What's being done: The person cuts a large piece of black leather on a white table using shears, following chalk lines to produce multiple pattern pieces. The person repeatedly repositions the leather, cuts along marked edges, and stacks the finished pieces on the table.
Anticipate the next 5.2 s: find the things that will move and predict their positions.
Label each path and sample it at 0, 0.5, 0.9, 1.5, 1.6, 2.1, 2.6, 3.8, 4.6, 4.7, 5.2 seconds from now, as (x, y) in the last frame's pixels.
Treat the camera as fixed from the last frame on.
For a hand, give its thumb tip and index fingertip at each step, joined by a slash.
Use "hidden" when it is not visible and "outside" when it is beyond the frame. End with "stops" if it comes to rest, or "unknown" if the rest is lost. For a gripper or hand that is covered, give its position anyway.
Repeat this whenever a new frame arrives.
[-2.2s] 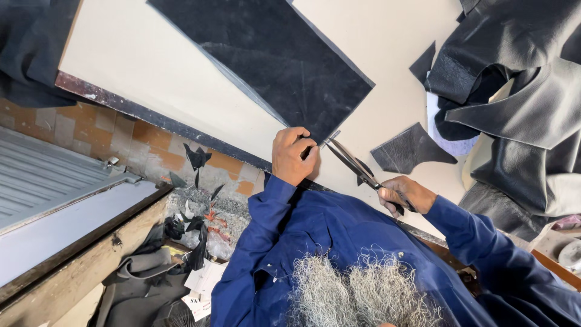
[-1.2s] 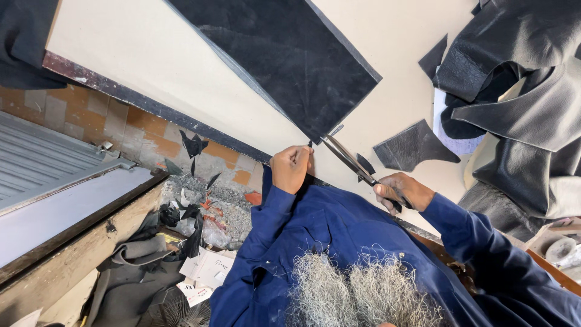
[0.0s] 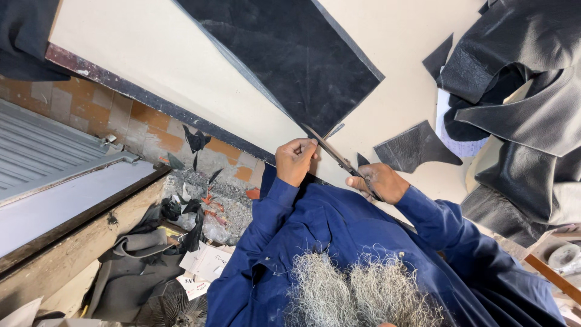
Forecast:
large metal shears: (348, 167) (345, 166) (336, 158) (325, 150) (318, 144) (311, 137) (302, 132) (379, 190) (404, 156) (402, 152) (402, 147)
left hand: (314, 141)/(317, 145) (314, 140)/(316, 145) (313, 144)/(314, 149) (312, 147)/(311, 151) (312, 149)/(312, 151) (312, 151)/(312, 153) (312, 155)/(312, 154) (299, 148)/(290, 121) (303, 101)/(279, 60) (281, 78)/(246, 37) (271, 64)/(227, 19)
right hand: (347, 180)/(365, 192) (345, 178)/(361, 193) (338, 171)/(358, 186) (325, 162)/(347, 178) (321, 155)/(339, 172) (311, 151)/(335, 167) (302, 147)/(328, 160) (386, 210)/(399, 221) (389, 182)/(412, 188) (390, 180)/(415, 185) (390, 176)/(415, 179)

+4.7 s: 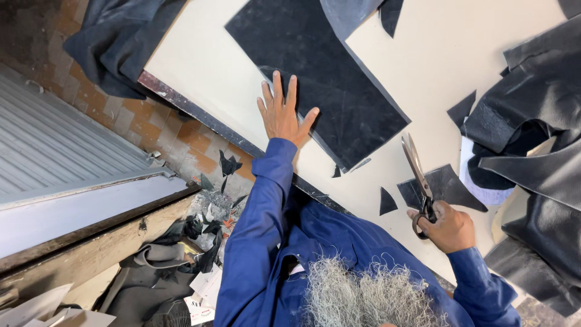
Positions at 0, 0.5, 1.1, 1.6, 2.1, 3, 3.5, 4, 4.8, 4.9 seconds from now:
large metal shears: (424, 188) (424, 184) (404, 225) (379, 206) (370, 197) (350, 177) (335, 160) (320, 143) (305, 124) (299, 117)
left hand: (319, 108)/(296, 73) (313, 96)/(283, 58) (323, 184)/(323, 175) (340, 174)/(340, 169) (343, 177)/(344, 173) (340, 178)/(340, 174) stops
right hand: (410, 213)/(436, 222) (410, 211)/(436, 218) (424, 240)/(413, 250) (389, 211)/(391, 230) (370, 213)/(384, 226) (351, 190)/(369, 208) (337, 172)/(353, 190) (320, 150)/(337, 171) (303, 133)/(324, 153) (300, 123)/(317, 146)

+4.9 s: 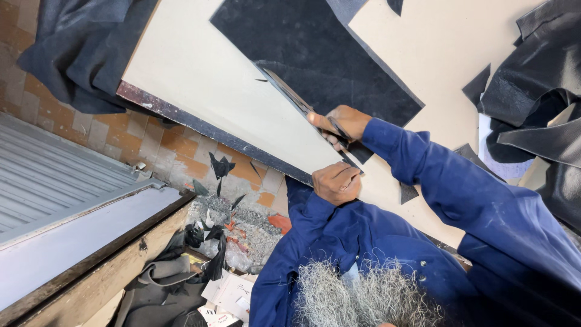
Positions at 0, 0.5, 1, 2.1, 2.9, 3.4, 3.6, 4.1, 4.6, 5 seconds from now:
large metal shears: (307, 110) (300, 106) (298, 105) (440, 151) (438, 151) (457, 166) (467, 178) (448, 169) (448, 147) (440, 136)
thin leather strip: (340, 153) (333, 147) (317, 141) hidden hidden hidden hidden hidden hidden hidden
left hand: (354, 171)/(356, 169) (353, 172)/(355, 171) (360, 181)/(360, 181) (287, 99)/(270, 87) (303, 108)/(279, 65) (363, 146)/(366, 106) (377, 153)/(382, 113) (394, 142)/(396, 124) (393, 128)/(395, 122) (392, 129)/(395, 122)
right hand: (310, 116)/(329, 139) (294, 114)/(318, 131) (288, 114)/(311, 131) (420, 166)/(436, 188) (418, 167)/(434, 184) (447, 186)/(462, 202) (461, 196)/(473, 211) (478, 170)/(464, 200) (454, 161)/(459, 178) (440, 154)/(459, 168)

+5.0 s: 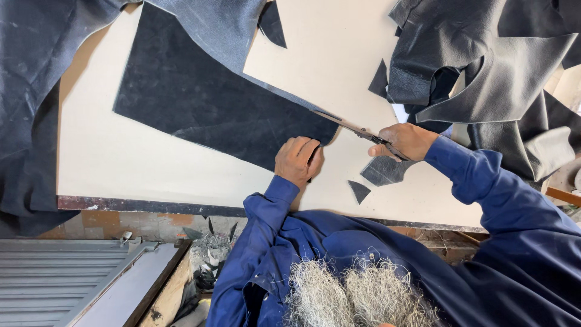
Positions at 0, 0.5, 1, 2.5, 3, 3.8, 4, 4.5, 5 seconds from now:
large metal shears: (365, 134) (370, 138) (342, 124) (332, 124) (302, 108) (293, 105) (281, 100) stops
left hand: (318, 148)/(317, 142) (316, 147)/(315, 142) (317, 150)/(316, 146) (313, 157)/(311, 149) (312, 159)/(310, 151) (309, 162)/(309, 154) (309, 162)/(309, 153) (309, 162)/(309, 153) (214, 100)/(215, 94)
right hand: (369, 152)/(391, 155) (372, 159)/(394, 159) (342, 143)/(366, 142) (329, 144)/(353, 145) (299, 126)/(327, 131) (292, 123)/(325, 129) (276, 115)/(308, 121) stops

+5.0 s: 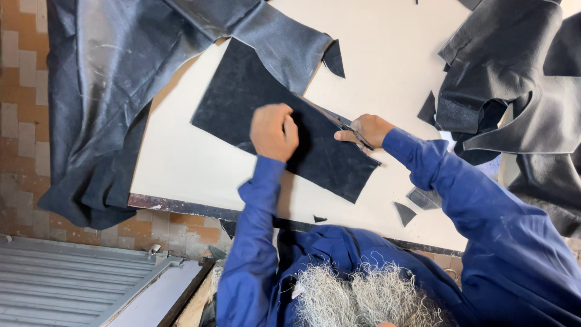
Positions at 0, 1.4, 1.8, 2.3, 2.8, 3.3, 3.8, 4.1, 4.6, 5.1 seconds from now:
large metal shears: (340, 123) (301, 111) (288, 103) (276, 97) (273, 92) (274, 94) (277, 63) (280, 63) (277, 53) (296, 53)
left hand: (288, 118)/(291, 112) (259, 82)/(251, 48) (257, 85)/(246, 49) (256, 83)/(245, 47) (256, 83)/(246, 47) (255, 84)/(245, 49) stops
right hand: (336, 137)/(361, 145) (293, 126)/(320, 141) (275, 111)/(302, 128) (265, 104)/(287, 127) (264, 97)/(283, 122) (270, 100)/(284, 124) (272, 71)/(298, 87) (280, 80)/(310, 86) (277, 67)/(309, 71) (282, 76)/(316, 60)

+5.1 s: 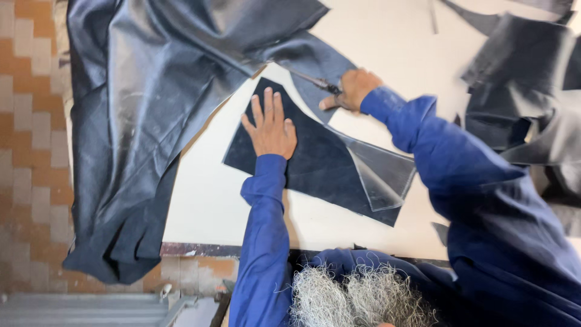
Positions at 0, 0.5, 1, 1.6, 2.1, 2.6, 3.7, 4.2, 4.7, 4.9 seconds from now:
large metal shears: (329, 87) (416, 128) stops
black leather pattern panel: (307, 156) (321, 164) (332, 183) (519, 137) outside outside hidden hidden hidden hidden
large black leather hide: (156, 91) (156, 91) (156, 91) (156, 91) (156, 91) (156, 91) (136, 101) (124, 103) (208, 104) (205, 98)
left hand: (290, 120)/(276, 89) (272, 138)/(238, 120) (282, 153)/(264, 144) (450, 102)/(441, 87) outside (284, 208)/(278, 203) (81, 265)/(64, 267) unknown
right hand: (317, 110)/(347, 91) (388, 212)/(432, 186) (395, 203)/(399, 193) outside unknown

